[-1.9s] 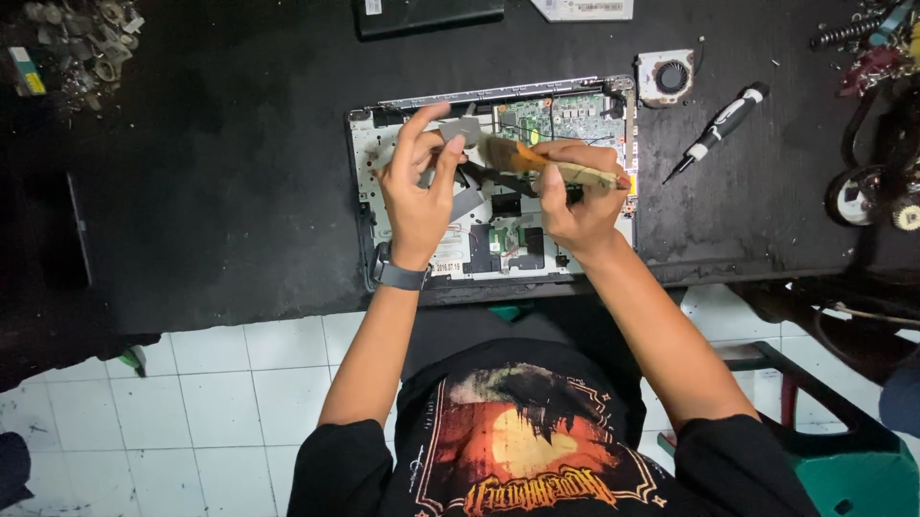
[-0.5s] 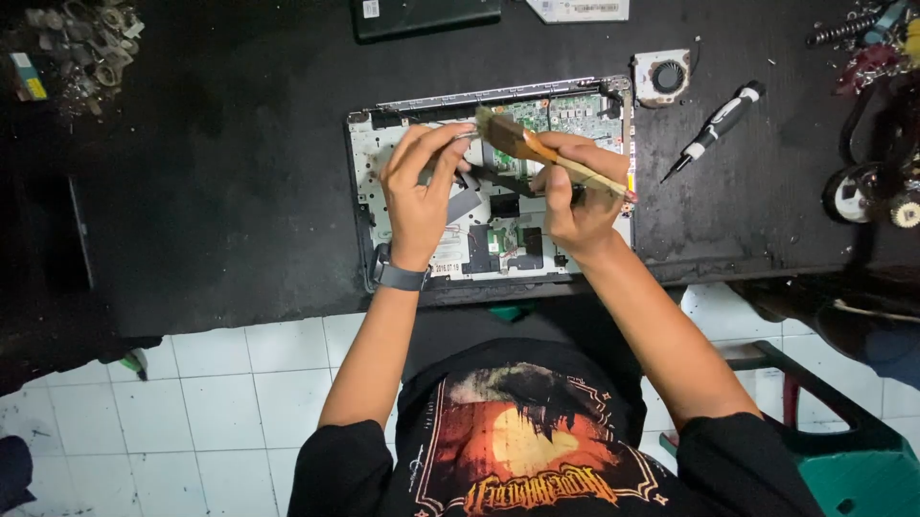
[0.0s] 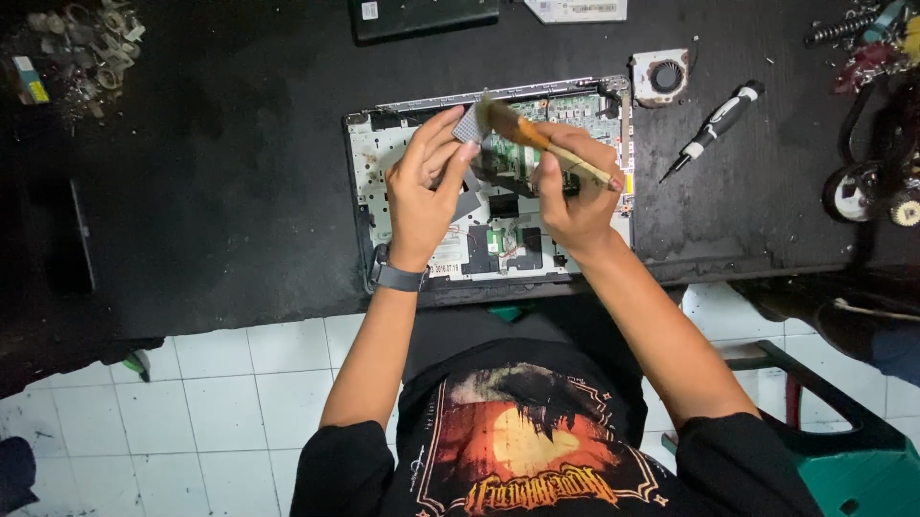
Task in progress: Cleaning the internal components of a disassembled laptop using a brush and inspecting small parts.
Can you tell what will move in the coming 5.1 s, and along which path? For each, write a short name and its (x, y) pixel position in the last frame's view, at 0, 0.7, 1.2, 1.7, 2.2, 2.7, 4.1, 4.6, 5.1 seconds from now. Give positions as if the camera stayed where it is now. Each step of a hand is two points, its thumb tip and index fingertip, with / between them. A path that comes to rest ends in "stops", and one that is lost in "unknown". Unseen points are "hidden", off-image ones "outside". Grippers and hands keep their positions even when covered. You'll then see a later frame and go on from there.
wooden-handled paintbrush: (546, 144) (520, 167) (550, 132) (558, 136) (566, 162) (526, 161) (525, 182) stops
small gray metal heatsink: (470, 125) (480, 126) (467, 124) (467, 122) (478, 130) (485, 139) (487, 149) stops
left hand: (465, 149)/(454, 110) (461, 154)/(449, 116) (454, 147)/(426, 107) (456, 146)/(428, 112) (473, 156)/(447, 110) (476, 161)/(447, 108) (484, 156)/(485, 136) (485, 157)/(485, 138) (483, 156)/(485, 144)
right hand: (542, 156)/(550, 145) (518, 168)/(525, 159) (551, 144)/(553, 131) (558, 140)/(567, 131) (563, 148)/(557, 129) (510, 138)/(513, 129) (506, 148)/(502, 141) stops

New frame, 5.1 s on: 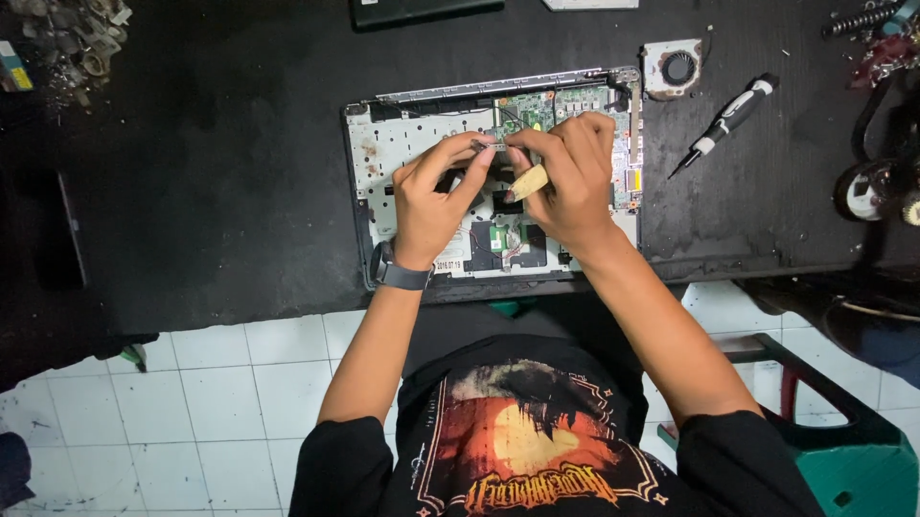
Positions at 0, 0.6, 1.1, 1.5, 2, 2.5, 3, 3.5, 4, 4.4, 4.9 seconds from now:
left hand: (488, 152)/(490, 139) (486, 149)/(493, 133) (493, 152)/(493, 130) (490, 151)/(479, 124) (481, 147)/(479, 133) (479, 146)/(467, 127) (466, 143)/(454, 127) (477, 147)/(461, 127) (468, 142)/(466, 125) (502, 163)/(484, 116) (491, 157)/(476, 110)

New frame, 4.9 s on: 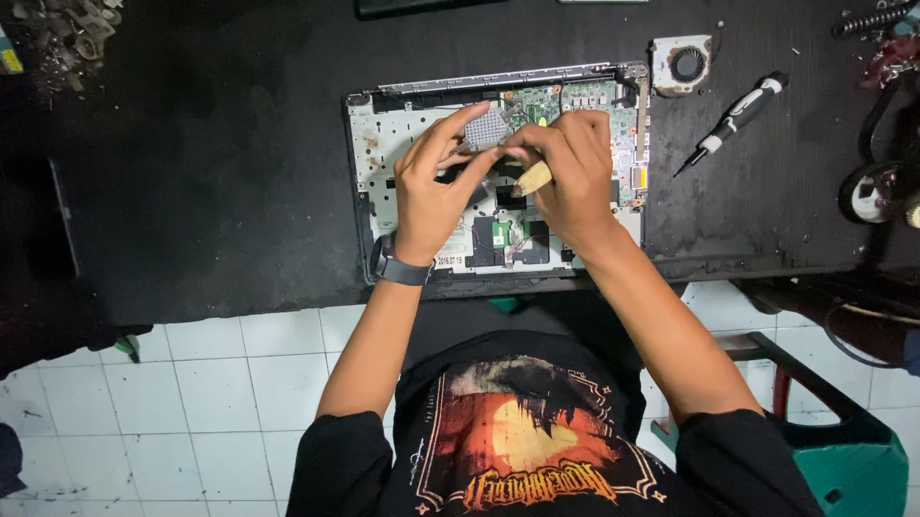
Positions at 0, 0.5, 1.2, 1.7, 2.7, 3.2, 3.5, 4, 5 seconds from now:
wooden-handled paintbrush: (536, 177) (534, 180) (541, 175) (548, 171) (591, 149) (604, 135) (589, 137) (572, 142) (550, 158)
small gray metal heatsink: (486, 129) (485, 130) (495, 140) (501, 144) (493, 131) stops
left hand: (497, 151)/(482, 103) (493, 150)/(481, 106) (499, 152)/(498, 123) (508, 158)/(502, 121) (506, 158)/(484, 113) stops
right hand: (508, 141)/(510, 139) (505, 144)/(508, 139) (510, 143)/(516, 142) (529, 141)/(522, 147) (599, 149)/(586, 97) (572, 130)/(584, 117) (554, 141)/(569, 126) (531, 150)/(547, 133) (522, 136)/(534, 140)

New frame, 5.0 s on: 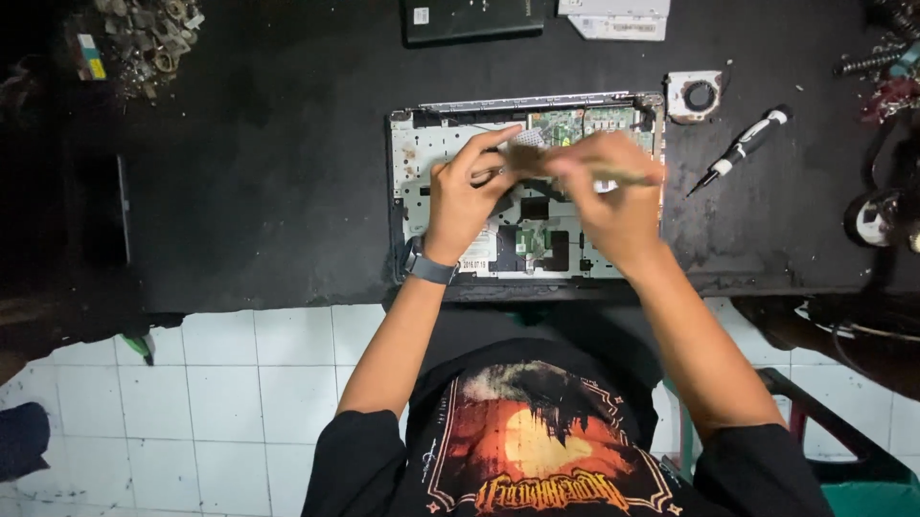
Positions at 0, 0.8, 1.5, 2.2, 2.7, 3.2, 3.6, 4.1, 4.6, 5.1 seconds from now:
wooden-handled paintbrush: (575, 168) (579, 166) (591, 178) (577, 180) (569, 189) (582, 181) (582, 179) (719, 150) (731, 250) (718, 243)
small gray metal heatsink: (526, 142) (521, 149) (514, 140) (514, 143) (521, 143) (515, 141) (525, 145) (513, 140) (528, 72) (541, 73)
left hand: (523, 163)/(520, 124) (522, 166)/(521, 130) (494, 148)/(514, 163) (492, 146)/(512, 169) (492, 144)/(506, 183) (493, 140)/(507, 164) (497, 148)/(512, 168) (494, 144)/(511, 152) (509, 82)/(519, 64) (534, 85)/(541, 66)
right hand: (551, 148)/(561, 152) (549, 157)/(563, 167) (553, 184)/(567, 179) (562, 165)/(569, 179) (553, 170)/(558, 185) (574, 162)/(576, 179) (575, 158)/(576, 162) (712, 147)/(698, 127) (730, 262)/(724, 237) (702, 257)/(702, 234)

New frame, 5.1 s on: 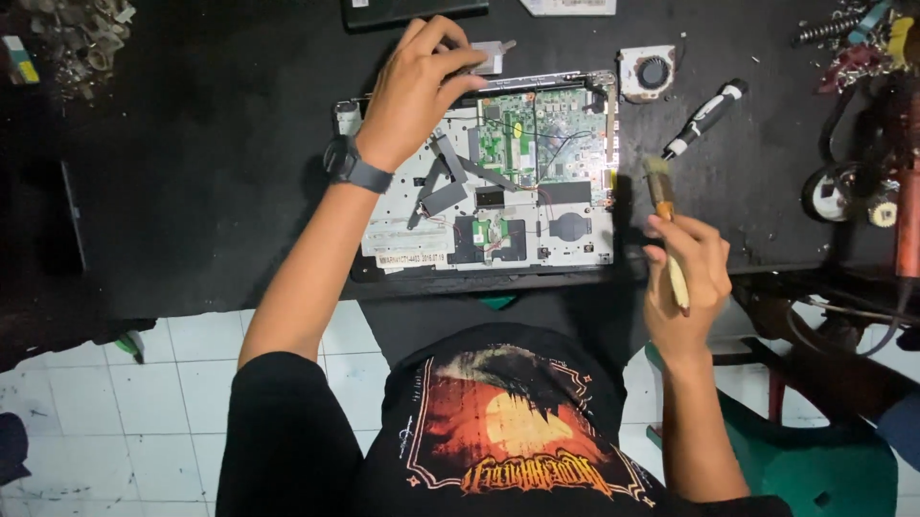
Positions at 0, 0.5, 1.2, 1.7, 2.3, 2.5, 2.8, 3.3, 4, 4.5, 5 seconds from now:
wooden-handled paintbrush: (668, 230) (481, 217) (411, 202) (415, 200) (419, 201) stops
thin black cable: (559, 144) (559, 144) (549, 136) (547, 135) (540, 138) (541, 137) (537, 135) (538, 124) (544, 88) (549, 59) (549, 59)
left hand: (480, 71)/(485, 51) (488, 220)/(505, 206) (422, 204)/(431, 208) (425, 202)/(430, 206) (427, 203)/(429, 200) (427, 203)/(430, 198) (427, 202)/(430, 199) (426, 202)/(431, 198) (430, 207)/(435, 214) (431, 207)/(441, 215) (432, 196)/(439, 210)
right hand: (653, 245)/(654, 221) (467, 318)/(484, 224) (553, 190)/(546, 180) (554, 192)/(548, 181) (556, 193)/(546, 184) (566, 194)/(553, 186) (567, 193)/(555, 181) (559, 167)/(551, 154) unknown

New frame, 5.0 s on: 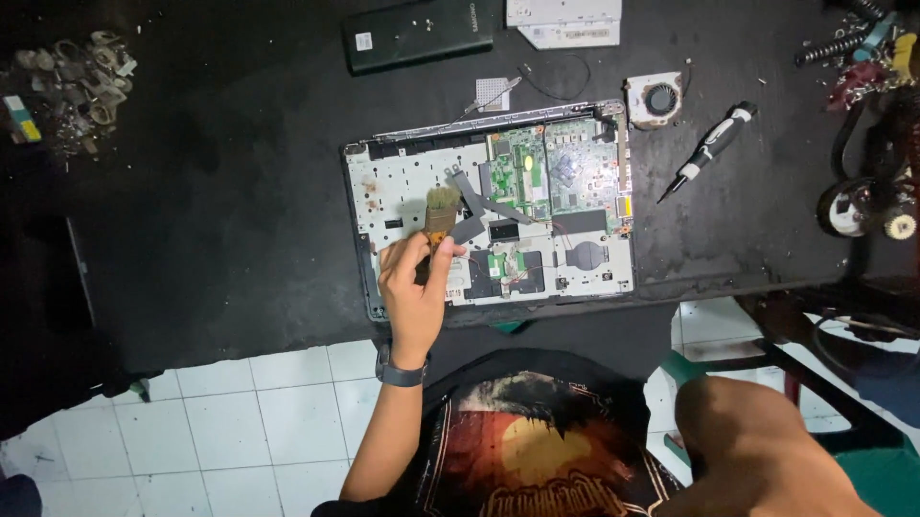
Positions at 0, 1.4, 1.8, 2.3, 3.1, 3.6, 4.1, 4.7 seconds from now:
wooden-handled paintbrush: (436, 238) (694, 209) (609, 164) (598, 141) (514, 159) (540, 159) (608, 162) (646, 204)
left hand: (446, 239)/(453, 252) (456, 247)/(454, 211) (469, 252)/(466, 212) (465, 249)/(466, 216) stops
right hand: (749, 506)/(738, 489) (694, 226)/(696, 208) (607, 168)/(614, 159) (587, 153)/(588, 156) (506, 150)/(517, 160) (531, 149)/(543, 173) (598, 160)/(609, 170) (635, 204)/(640, 204)

